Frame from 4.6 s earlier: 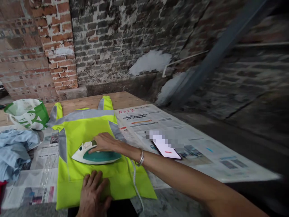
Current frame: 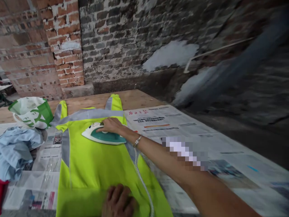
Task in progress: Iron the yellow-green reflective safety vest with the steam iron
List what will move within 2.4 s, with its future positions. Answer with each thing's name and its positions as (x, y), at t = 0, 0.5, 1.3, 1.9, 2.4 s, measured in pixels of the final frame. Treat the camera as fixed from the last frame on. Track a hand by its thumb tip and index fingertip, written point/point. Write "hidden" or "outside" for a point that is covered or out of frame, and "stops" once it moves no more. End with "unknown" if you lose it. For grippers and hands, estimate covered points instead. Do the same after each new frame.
white and teal steam iron: (104, 135) (104, 142) (89, 128) (102, 159) (103, 120)
left hand: (138, 215)/(135, 201) outside/(134, 202) outside/(135, 202) (131, 211)/(133, 200) unknown
right hand: (95, 132)/(103, 128) (97, 138)/(104, 135) (81, 122)/(89, 119) (96, 156)/(103, 149) (97, 118)/(104, 114)

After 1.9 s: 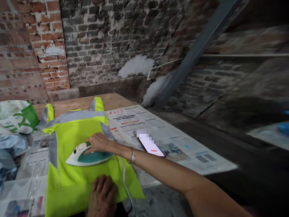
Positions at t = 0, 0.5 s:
white and teal steam iron: (89, 156) (88, 120)
right hand: (83, 154)/(89, 146) (83, 119)/(89, 115)

